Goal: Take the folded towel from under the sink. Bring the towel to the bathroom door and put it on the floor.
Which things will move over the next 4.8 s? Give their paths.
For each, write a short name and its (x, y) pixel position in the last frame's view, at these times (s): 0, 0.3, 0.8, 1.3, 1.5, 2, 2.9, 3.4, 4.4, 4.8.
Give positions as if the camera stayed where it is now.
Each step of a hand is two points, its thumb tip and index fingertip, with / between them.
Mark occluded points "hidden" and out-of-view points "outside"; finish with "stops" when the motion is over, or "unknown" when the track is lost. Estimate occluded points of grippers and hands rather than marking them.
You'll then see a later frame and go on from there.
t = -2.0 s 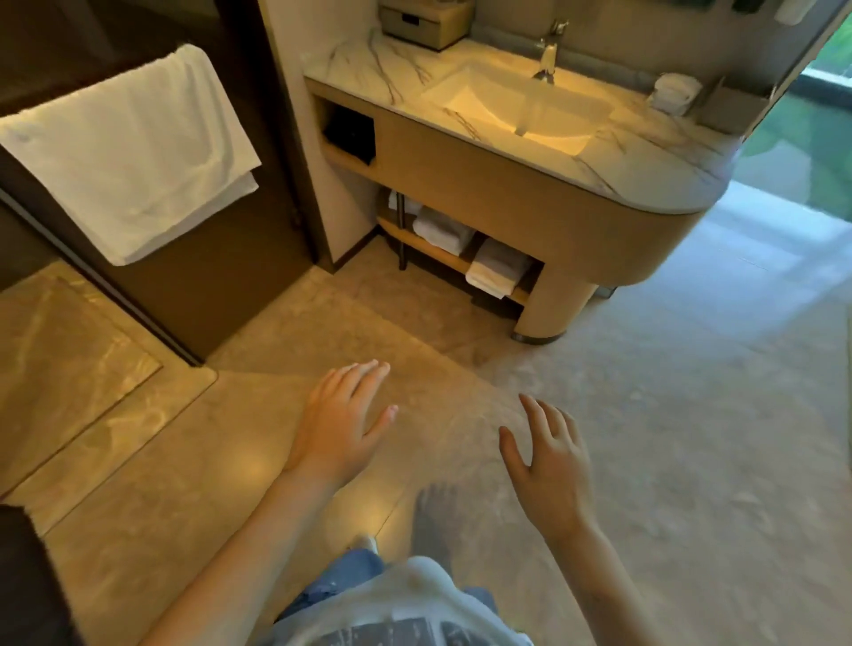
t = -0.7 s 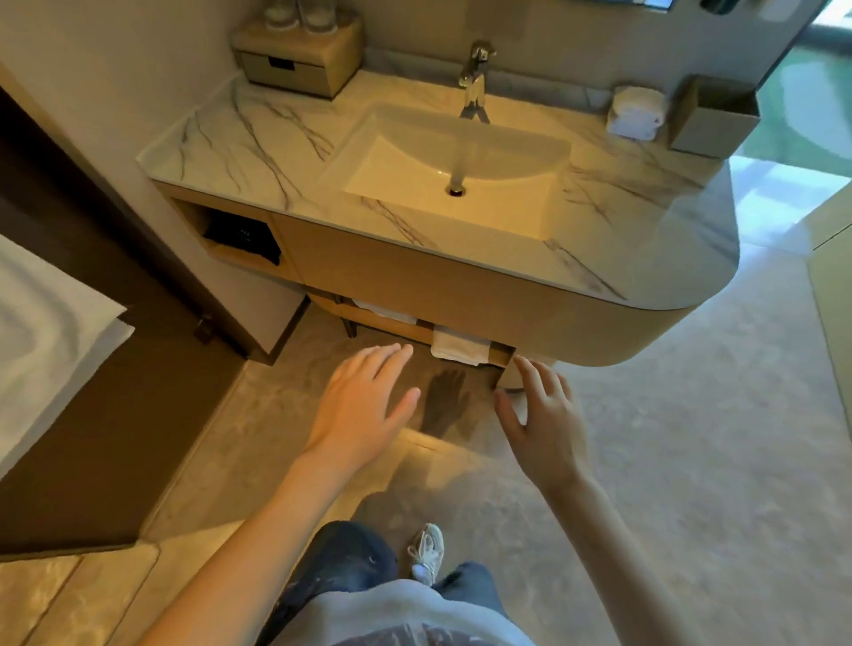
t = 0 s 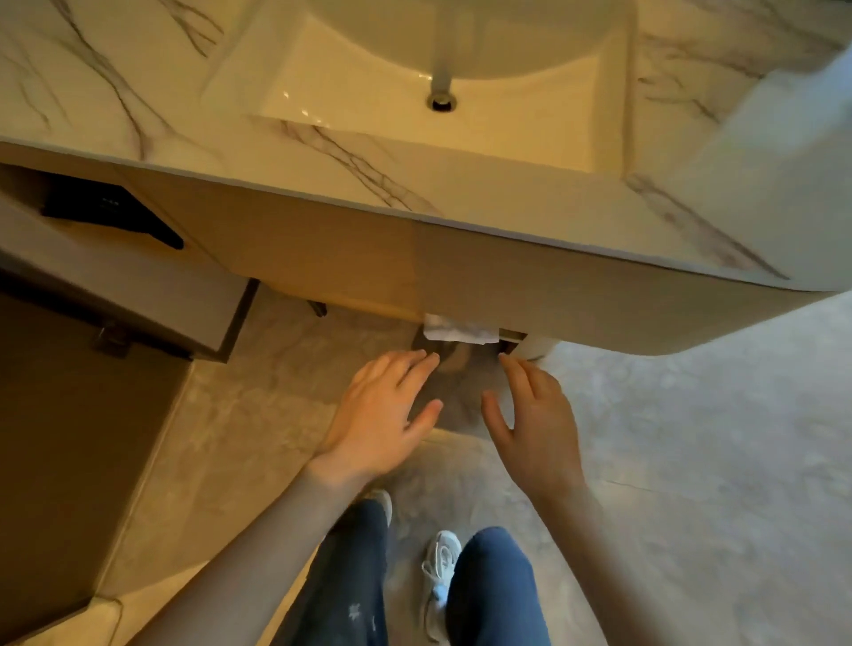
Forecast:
white towel: (461, 329) (461, 329) (461, 329) (457, 303) (459, 303) (458, 311) (445, 356) (437, 416) hidden outside
left hand: (437, 399)/(433, 356) (434, 376)/(431, 352) (425, 371)/(425, 355) (443, 319)/(444, 299) (443, 319)/(444, 300) (442, 325)/(445, 307) (426, 367)/(430, 342) (401, 433)/(403, 388) (535, 217)/outside outside
right hand: (490, 391)/(503, 359) (456, 384)/(463, 368) (457, 372)/(464, 360) (469, 318)/(478, 300) (469, 318)/(478, 300) (466, 326)/(477, 309) (457, 370)/(463, 357) (463, 431)/(471, 398) unknown

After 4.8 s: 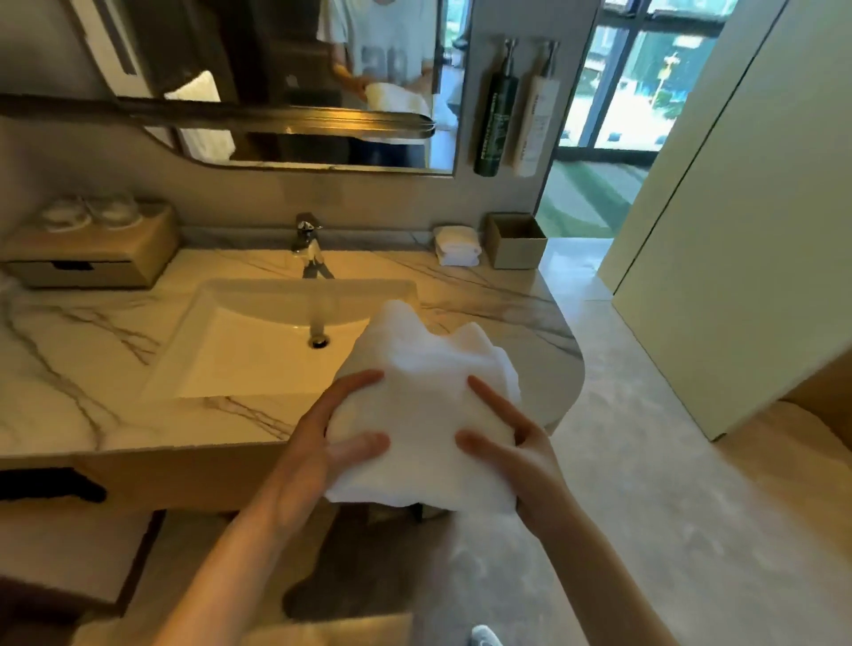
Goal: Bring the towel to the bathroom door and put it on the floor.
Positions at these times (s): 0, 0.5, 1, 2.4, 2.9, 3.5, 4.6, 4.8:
white towel: (423, 410) (474, 443) outside outside hidden hidden hidden hidden
left hand: (388, 437)/(375, 373) (486, 482)/(426, 430) outside unknown
right hand: (458, 436)/(471, 383) (510, 433)/(472, 393) outside outside unknown

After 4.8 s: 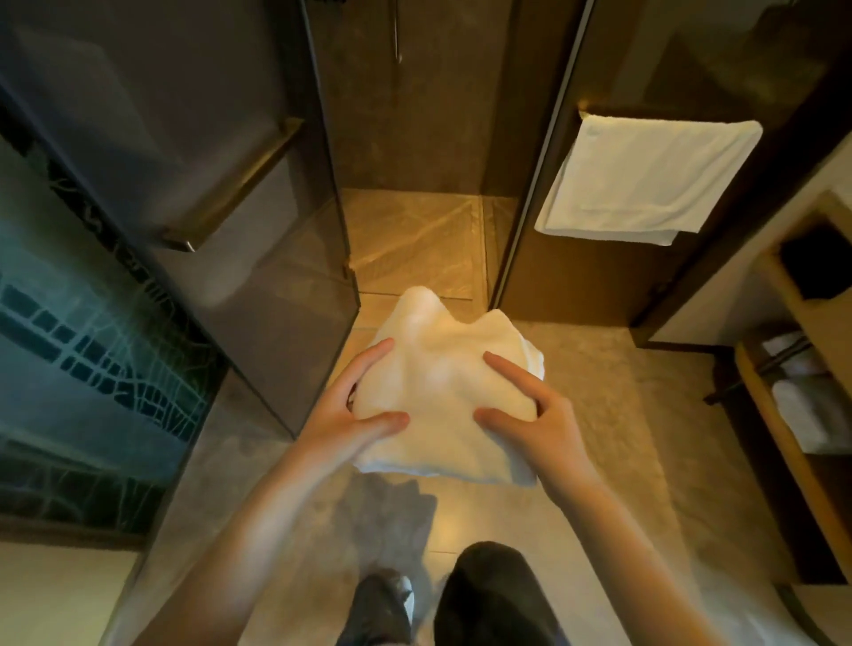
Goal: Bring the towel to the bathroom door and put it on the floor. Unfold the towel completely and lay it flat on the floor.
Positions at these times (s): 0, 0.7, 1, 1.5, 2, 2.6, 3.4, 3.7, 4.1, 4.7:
white towel: (446, 390) (476, 283) (466, 324) (443, 367) (441, 376) (446, 378) stops
left hand: (408, 419)/(393, 342) (461, 300)/(449, 265) (453, 336)/(449, 308) (434, 376)/(431, 356) (433, 376)/(429, 358) (435, 379)/(435, 367) (457, 379)/(465, 368) (460, 380)/(469, 370) (460, 369)/(473, 365) (473, 372)/(470, 374)
right hand: (477, 408)/(493, 353) (491, 296)/(492, 271) (477, 332)/(479, 316) (450, 375)/(454, 361) (451, 376)/(460, 363) (438, 376)/(440, 364) (472, 387)/(481, 378) (469, 389)/(477, 380) (466, 392)/(464, 380) (464, 392)/(461, 382)

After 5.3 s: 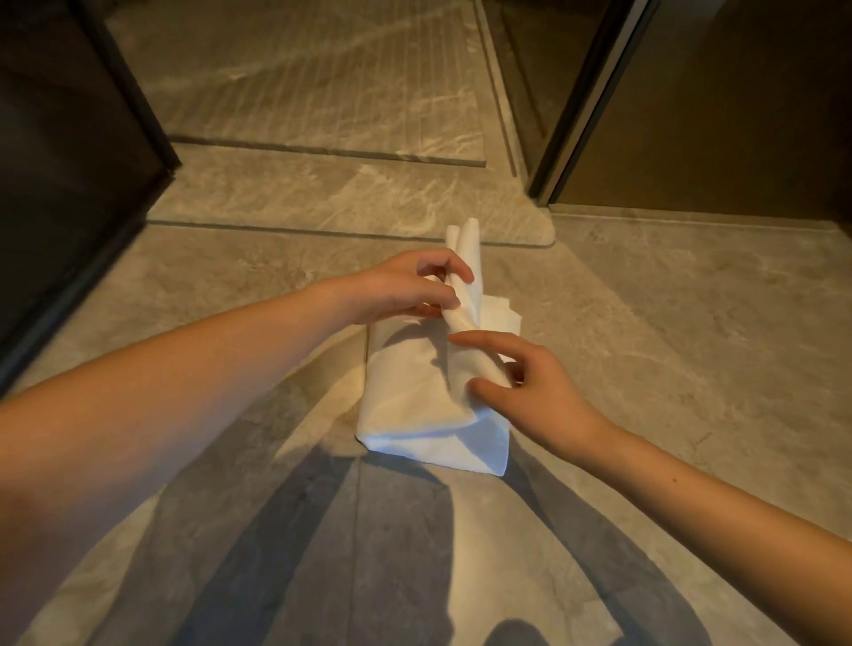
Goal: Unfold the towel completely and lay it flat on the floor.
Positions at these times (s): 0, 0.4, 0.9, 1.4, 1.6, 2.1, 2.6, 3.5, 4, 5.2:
white towel: (437, 366) (396, 361) (365, 360) (359, 364) (359, 363) (357, 367) (343, 364) (253, 373) (231, 380) (221, 365)
left hand: (453, 304)/(472, 285) (321, 272)/(336, 247) (217, 340)/(236, 321) (323, 379)/(333, 333) (294, 383)/(301, 336) (270, 394)/(270, 344) (287, 384)/(282, 340) (244, 418)/(204, 376) (171, 421)/(168, 377) (62, 482)/(60, 433)
right hand: (475, 385)/(451, 338) (350, 345)/(318, 302) (234, 390)/(211, 364) (365, 349)/(377, 311) (385, 365)/(393, 325) (387, 366)/(390, 327) (371, 341)/(371, 298) (272, 379)/(254, 325) (217, 374)/(219, 327) (204, 365)/(213, 317)

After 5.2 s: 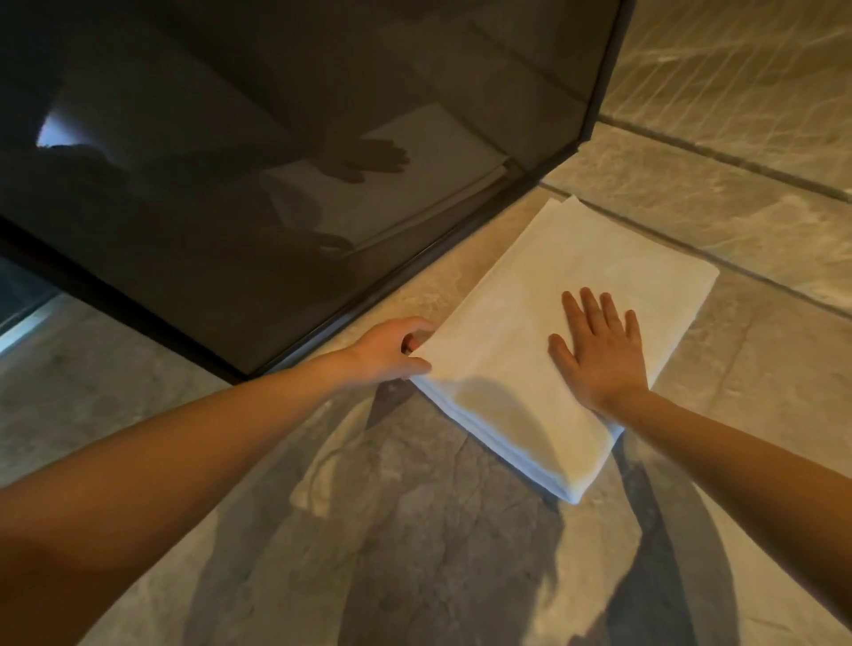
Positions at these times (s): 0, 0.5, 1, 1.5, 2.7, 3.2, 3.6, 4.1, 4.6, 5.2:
white towel: (559, 340) (558, 342) (556, 342) (554, 349) (628, 376) (664, 390) (635, 385) (616, 377) (642, 390) (639, 391)
left hand: (431, 366)/(438, 328) (430, 365)/(452, 329) (441, 350)/(485, 323) (471, 352)/(530, 326) (672, 411)/(766, 394) (780, 500)/outside (763, 568)/outside (788, 489)/(825, 459) (769, 494)/(804, 448) (772, 492)/(804, 449)
right hand: (554, 334)/(572, 294) (555, 337)/(572, 295) (553, 305)/(561, 265) (523, 272)/(536, 272) (823, 361)/(786, 274) outside outside outside outside outside

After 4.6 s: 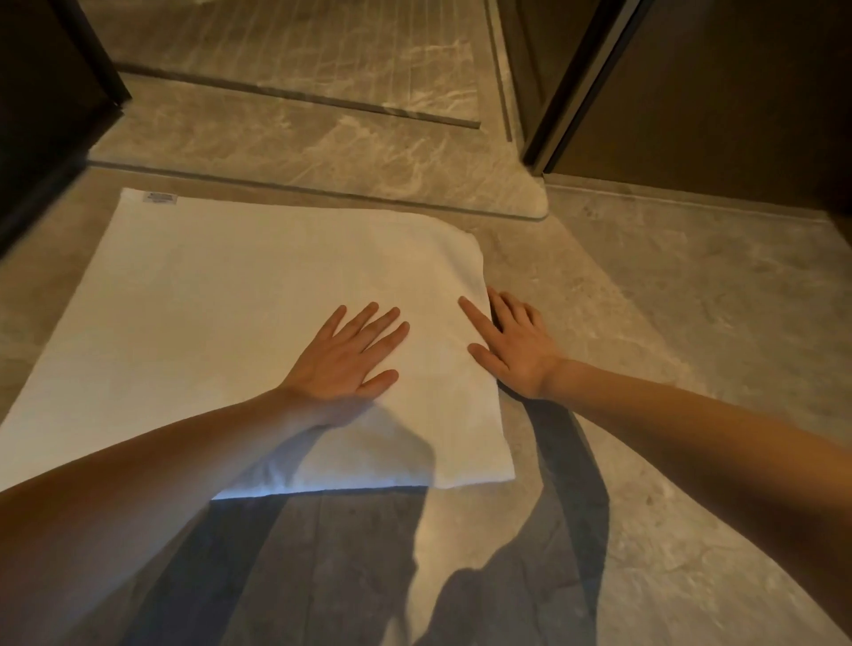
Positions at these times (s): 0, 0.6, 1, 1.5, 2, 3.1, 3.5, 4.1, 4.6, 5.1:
white towel: (273, 340) (277, 341) (280, 340) (299, 341) (286, 347) (244, 408) (231, 414) (205, 387) (217, 385) (215, 381)
left hand: (393, 369)/(405, 320) (393, 367)/(405, 321) (394, 370)/(403, 325) (271, 391)/(288, 343) (260, 405)/(267, 353) (229, 397)/(200, 347) (144, 391)/(149, 341) (108, 355)/(114, 300) (115, 354)/(123, 302) (36, 384)/(25, 334)
right hand: (472, 343)/(465, 299) (474, 261)/(459, 223) (414, 325)/(420, 289) (362, 367)/(383, 318) (357, 386)/(365, 330) (288, 365)/(267, 309) (230, 364)/(232, 309) (203, 341)/(208, 289) (235, 340)/(229, 293) (235, 341)/(232, 295)

